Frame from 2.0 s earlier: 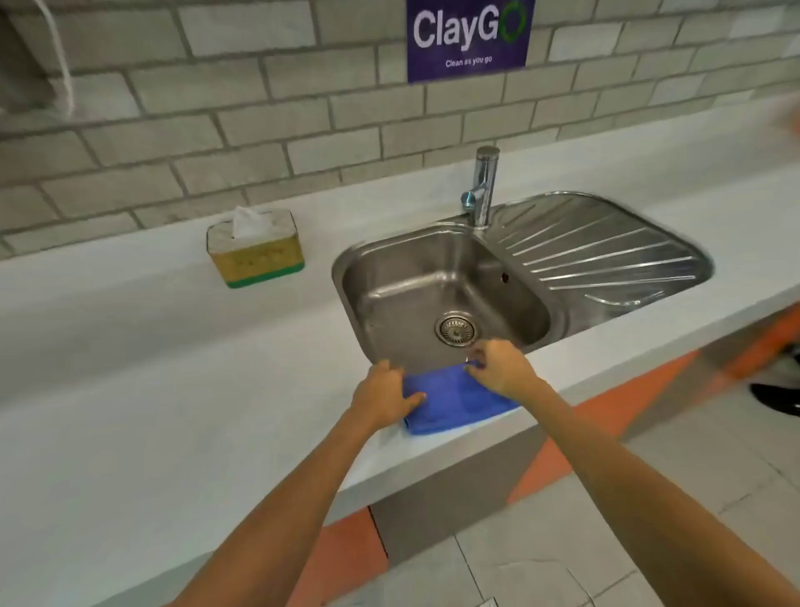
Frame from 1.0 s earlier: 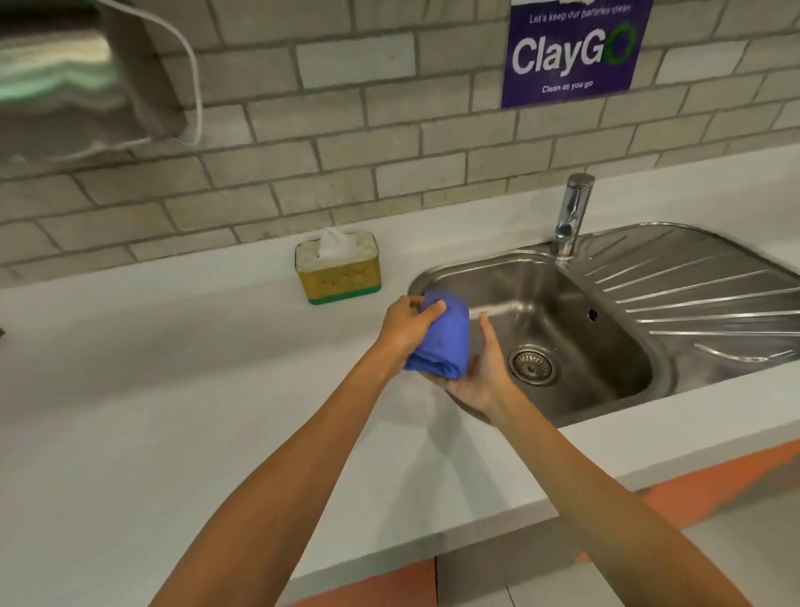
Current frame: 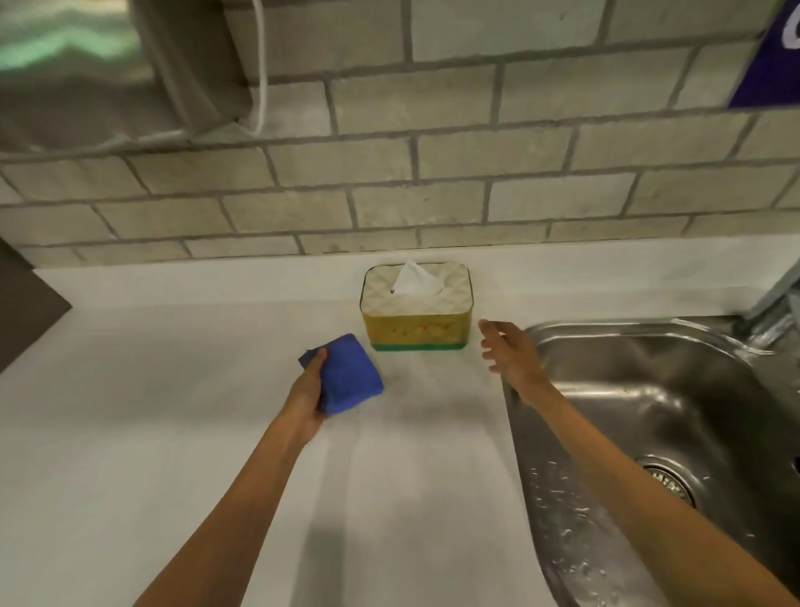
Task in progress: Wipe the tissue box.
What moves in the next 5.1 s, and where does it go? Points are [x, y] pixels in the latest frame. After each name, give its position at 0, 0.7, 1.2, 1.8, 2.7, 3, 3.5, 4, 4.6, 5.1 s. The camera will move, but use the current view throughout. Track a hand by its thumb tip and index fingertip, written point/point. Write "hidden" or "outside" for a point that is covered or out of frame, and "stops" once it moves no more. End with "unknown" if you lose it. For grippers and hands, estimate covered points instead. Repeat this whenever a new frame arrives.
blue rag: [345, 373] [354, 309] [346, 365] [356, 363] [372, 364] [370, 358] [385, 358] [423, 377] [403, 380] [379, 357]
yellow and green tissue box: [416, 308] [422, 315] [425, 393] [432, 391] [436, 392] [433, 390] [436, 389] [424, 386] [432, 380] [430, 376]
left hand: [323, 353]/[345, 358] [370, 306]/[362, 308] [346, 327]/[359, 351] [371, 368]/[358, 349] [409, 380]/[389, 340] [394, 370]/[374, 327] [414, 360]/[386, 323] [457, 383]/[443, 342] [424, 384]/[405, 351] [401, 359]/[381, 323]
right hand: [480, 320]/[480, 326] [465, 312]/[469, 298] [483, 366]/[491, 365] [482, 360]/[460, 361] [469, 359]/[460, 365] [469, 360]/[460, 367] [467, 358]/[461, 363] [468, 357]/[458, 367] [468, 352]/[460, 359] [464, 352]/[462, 362]

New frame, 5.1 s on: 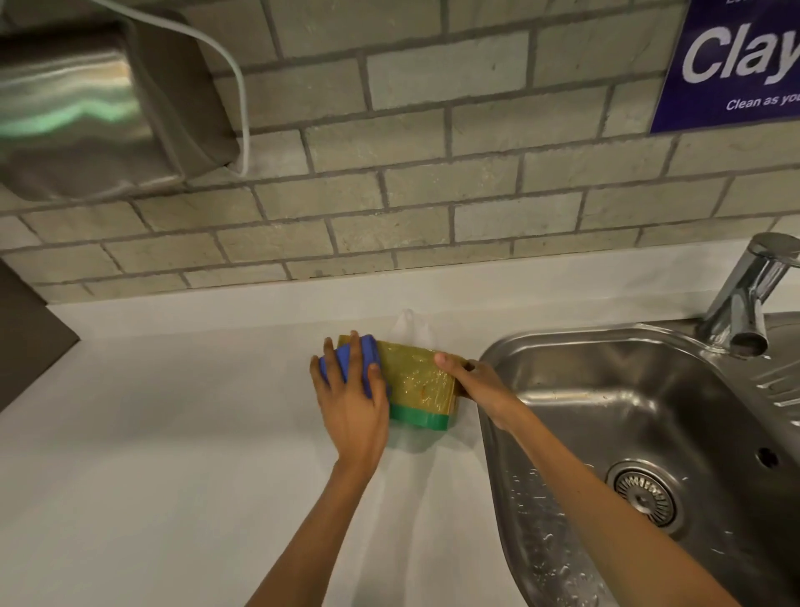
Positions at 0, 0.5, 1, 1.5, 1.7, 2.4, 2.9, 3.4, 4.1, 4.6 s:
blue rag: [350, 364] [383, 383] [410, 402] [380, 380] [366, 376] [346, 413] [346, 420] [350, 424] [339, 419] [354, 360]
yellow and green tissue box: [400, 382] [396, 377] [395, 376] [393, 372] [394, 364] [389, 378] [392, 381] [399, 376] [410, 416] [413, 390]
left hand: [369, 365]/[353, 334] [412, 380]/[396, 361] [439, 411]/[426, 375] [406, 374]/[381, 350] [367, 373]/[349, 355] [348, 393]/[332, 399] [353, 392]/[332, 390] [334, 381]/[344, 377] [340, 368]/[344, 379] [369, 354]/[354, 331]
right hand: [430, 358]/[431, 369] [430, 352]/[431, 373] [436, 349]/[437, 375] [412, 354]/[422, 364] [410, 343]/[435, 332] [361, 451]/[405, 396] [460, 364]/[467, 346] [452, 361]/[449, 344] [448, 378]/[474, 381] [453, 347]/[437, 366]

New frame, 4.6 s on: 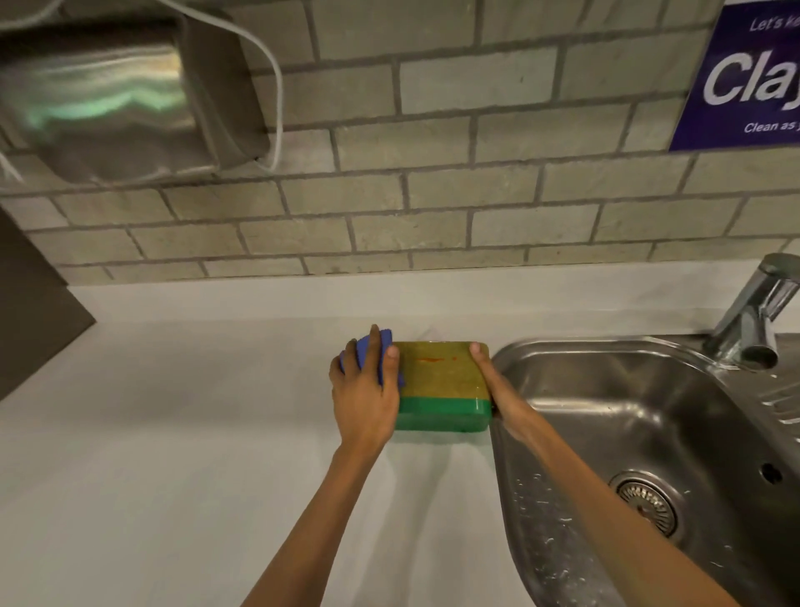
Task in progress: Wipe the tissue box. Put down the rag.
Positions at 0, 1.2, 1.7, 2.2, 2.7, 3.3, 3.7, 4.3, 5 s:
blue rag: [371, 353] [400, 387] [390, 391] [395, 382] [406, 382] [376, 379] [363, 403] [359, 399] [421, 474]
left hand: [387, 348]/[373, 325] [436, 400]/[431, 374] [422, 404]/[418, 376] [426, 383]/[413, 357] [442, 376]/[426, 355] [403, 357]/[381, 358] [368, 388]/[360, 387] [375, 382]/[357, 388] [414, 435]/[416, 454]
right hand: [469, 345]/[450, 364] [477, 356]/[461, 370] [475, 358]/[462, 376] [468, 359]/[461, 379] [456, 352]/[459, 366] [463, 375]/[473, 367] [428, 425]/[447, 409] [412, 435]/[425, 409] [418, 496]/[413, 482]

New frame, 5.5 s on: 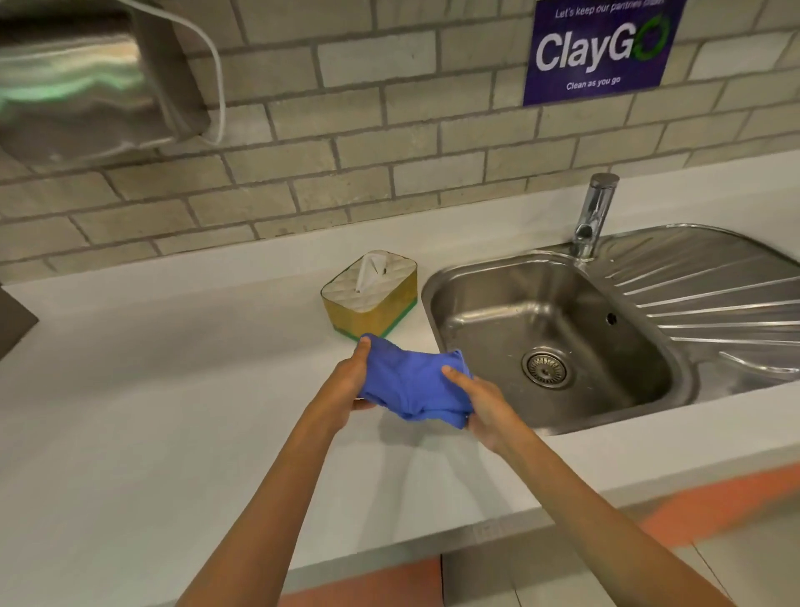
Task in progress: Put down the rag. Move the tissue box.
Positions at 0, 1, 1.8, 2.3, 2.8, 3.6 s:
blue rag: [416, 383] [554, 448] [550, 461] [550, 461] [550, 461] hidden
yellow and green tissue box: [370, 295] [370, 295] [370, 295] [370, 295] [372, 291] [362, 266]
left hand: [364, 335]/[379, 356] [520, 465]/[490, 414] [449, 365]/[428, 355] [357, 316]/[356, 319] [334, 291]/[346, 296] [317, 252]/[315, 260]
right hand: [440, 368]/[436, 367] [626, 458]/[620, 413] [522, 355]/[521, 344] [435, 286]/[439, 285] [413, 276]/[428, 271] [385, 256]/[391, 254]

